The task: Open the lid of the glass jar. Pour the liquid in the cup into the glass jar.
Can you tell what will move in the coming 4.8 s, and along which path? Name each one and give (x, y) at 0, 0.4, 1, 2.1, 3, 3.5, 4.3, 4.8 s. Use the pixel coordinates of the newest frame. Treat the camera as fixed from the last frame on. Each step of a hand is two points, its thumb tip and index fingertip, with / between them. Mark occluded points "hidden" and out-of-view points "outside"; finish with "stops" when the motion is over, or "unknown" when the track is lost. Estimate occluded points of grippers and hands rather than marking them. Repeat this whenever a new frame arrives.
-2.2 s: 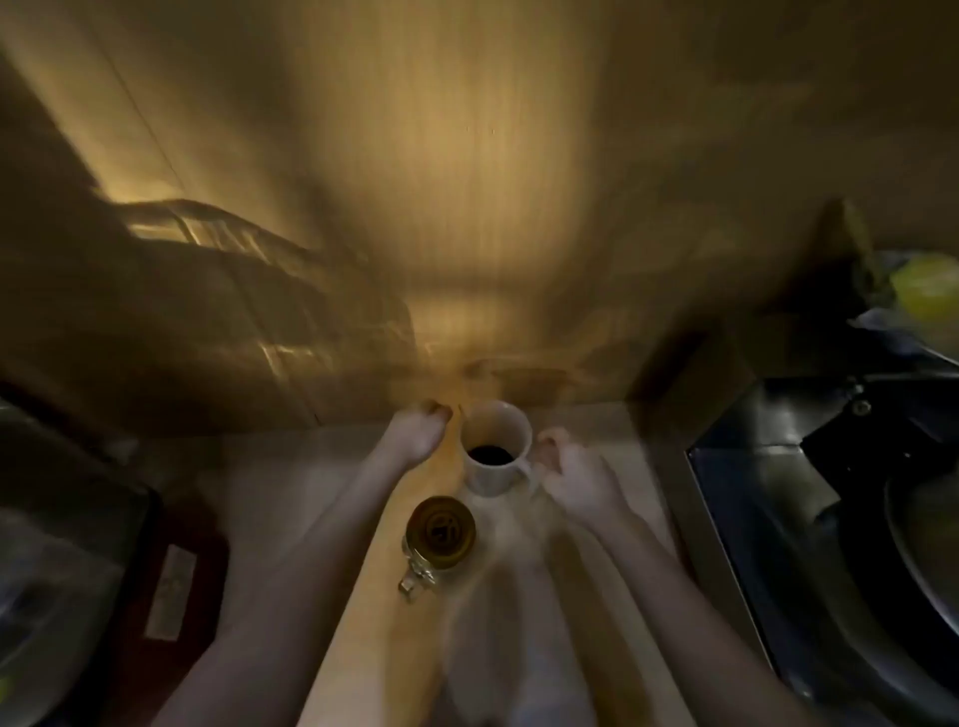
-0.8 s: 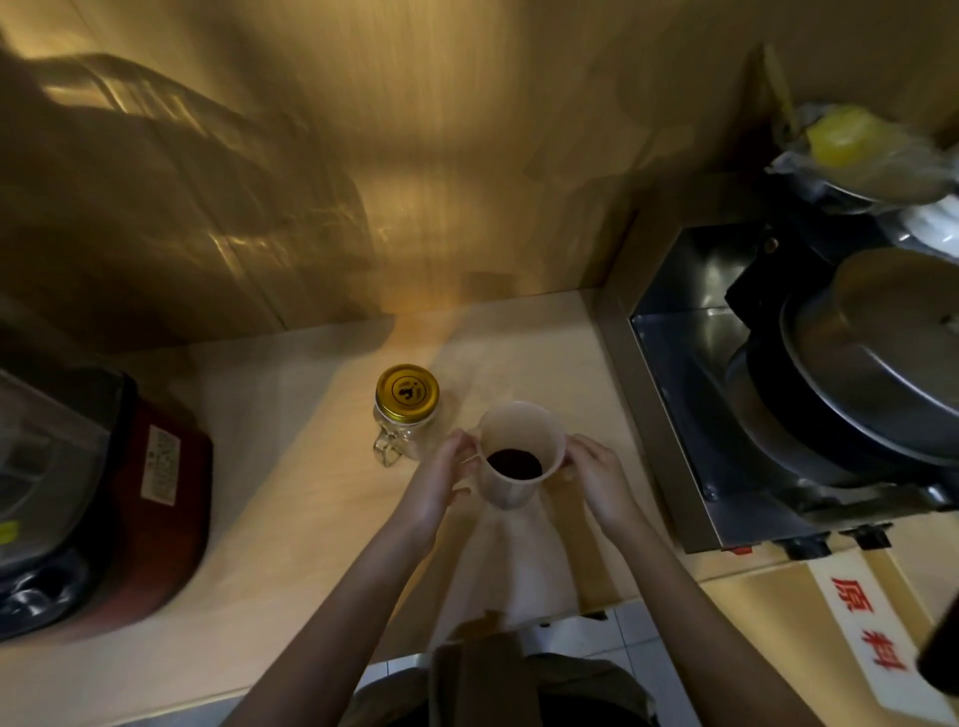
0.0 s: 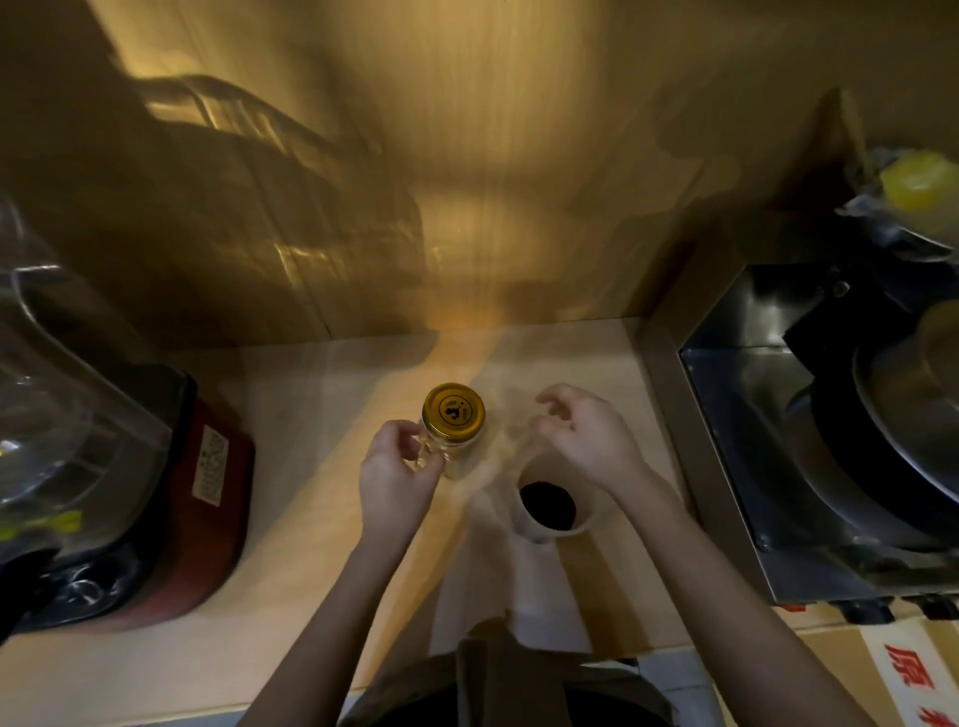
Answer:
translucent plastic measuring cup: (551, 492) (551, 492) (551, 492) (551, 492) (552, 472) (539, 412) (556, 341) (561, 222)
glass jar with handle: (451, 439) (442, 441) (451, 426) (453, 430) (453, 434) (454, 432) (445, 405) (425, 311)
gold metal jar lid: (453, 411) (448, 409) (507, 392) (502, 418) stops
left hand: (437, 451)/(420, 430) (473, 453)/(423, 409) (471, 452)/(421, 411) (468, 452)/(422, 411) (437, 442)/(408, 428) (403, 446)/(432, 464) (396, 373)/(419, 414) (383, 213)/(364, 300)
right hand: (532, 414)/(535, 392) (426, 432)/(435, 368) (496, 418)/(507, 364) (555, 420)/(547, 421) (585, 452)/(590, 478) (576, 402)/(576, 430) (603, 291)/(597, 329) (572, 115)/(576, 171)

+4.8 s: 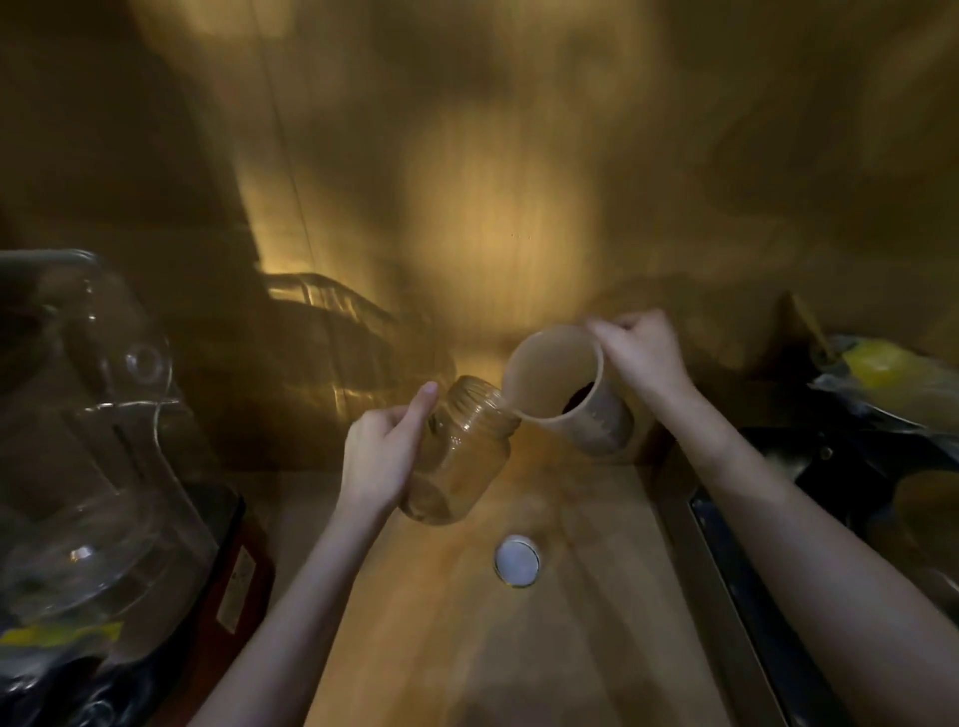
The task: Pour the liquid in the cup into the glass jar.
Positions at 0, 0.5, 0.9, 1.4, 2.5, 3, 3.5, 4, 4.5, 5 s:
translucent plastic measuring cup: (568, 388) (568, 361) (557, 377) (543, 368) (537, 353) (534, 352) (535, 351) (535, 349) (534, 346) (534, 339)
glass jar with handle: (457, 454) (467, 454) (481, 475) (484, 471) (487, 461) stops
left hand: (433, 378)/(410, 443) (441, 382)/(421, 439) (453, 406)/(434, 459) (447, 412)/(439, 457) (446, 405)/(447, 448) (449, 404)/(451, 447) (454, 406)/(455, 445) (450, 404)/(451, 450) stops
right hand: (574, 315)/(579, 351) (550, 283)/(594, 317) (528, 309)/(569, 345) (506, 301)/(547, 340) (499, 286)/(541, 320) (497, 289)/(540, 321) (498, 291)/(542, 322) (496, 297)/(538, 326) (490, 299)/(532, 323) (485, 302)/(531, 327)

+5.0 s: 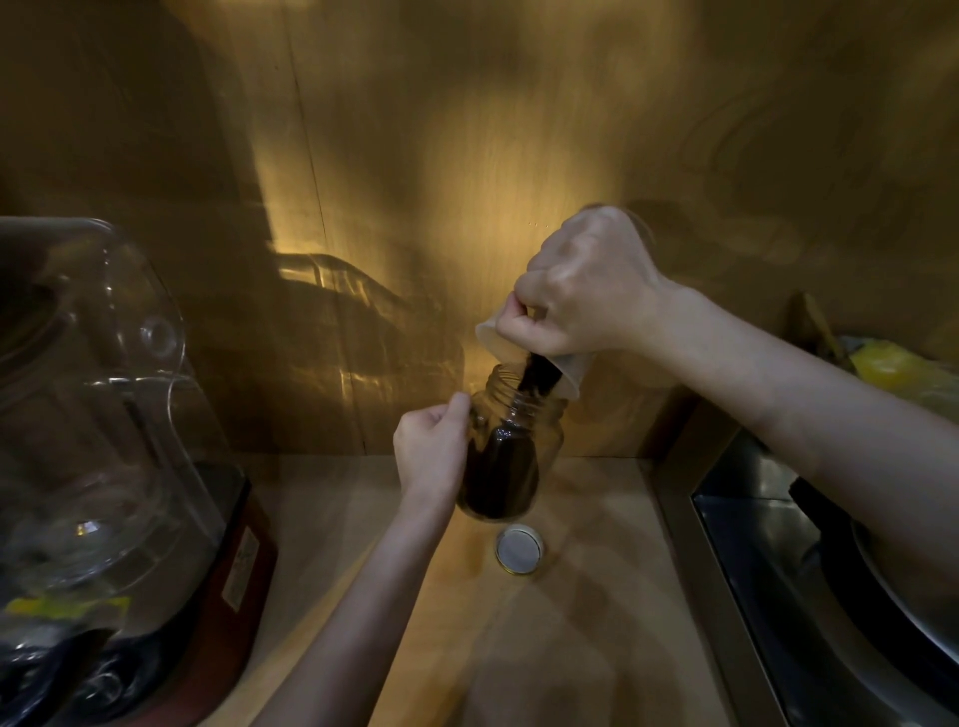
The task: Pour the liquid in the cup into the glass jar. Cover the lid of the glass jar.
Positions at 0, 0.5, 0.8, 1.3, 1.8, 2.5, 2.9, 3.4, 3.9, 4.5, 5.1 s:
translucent plastic measuring cup: (557, 327) (561, 307) (566, 294) (563, 288) (561, 285) (570, 413) (520, 455) (479, 462) (485, 468) stops
glass jar with handle: (508, 447) (510, 448) (511, 444) (515, 442) (514, 449) (462, 513) (474, 560) (479, 562) (477, 572) (477, 580) (475, 580)
left hand: (462, 393)/(468, 439) (461, 395)/(467, 441) (460, 393)/(464, 437) (462, 390)/(472, 441) (464, 395)/(466, 438) (405, 479)/(426, 493) (432, 530)/(442, 562) (443, 549)/(456, 568) (441, 559)/(454, 578) (430, 559)/(444, 557) (489, 616)/(461, 548)
right hand: (511, 287)/(555, 315) (505, 287)/(550, 315) (506, 282)/(550, 310) (503, 290)/(547, 312) (497, 309)/(545, 332) (605, 362)/(608, 402) (554, 440)/(557, 451) (509, 441)/(517, 468) (542, 480)/(539, 493) (511, 574)/(530, 512) (506, 584)/(488, 492)

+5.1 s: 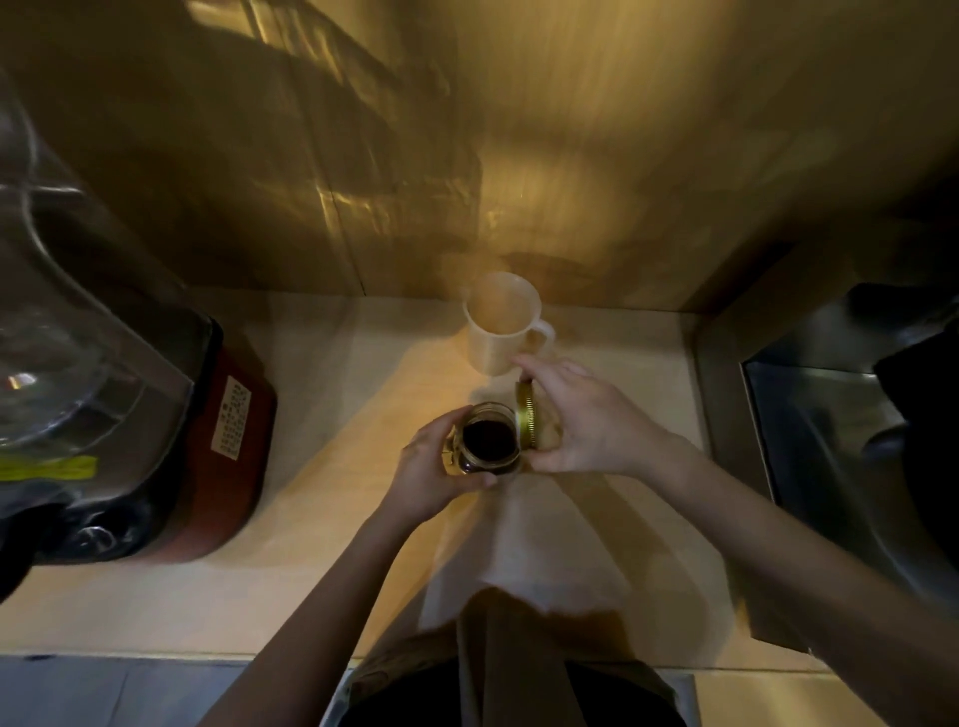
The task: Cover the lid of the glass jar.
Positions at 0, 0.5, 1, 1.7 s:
gold metal jar lid: (527, 415) (482, 430) (483, 432) (490, 433)
right hand: (521, 456)/(506, 355) (474, 463)/(470, 401) (451, 437)/(493, 394) (468, 445)/(481, 355)

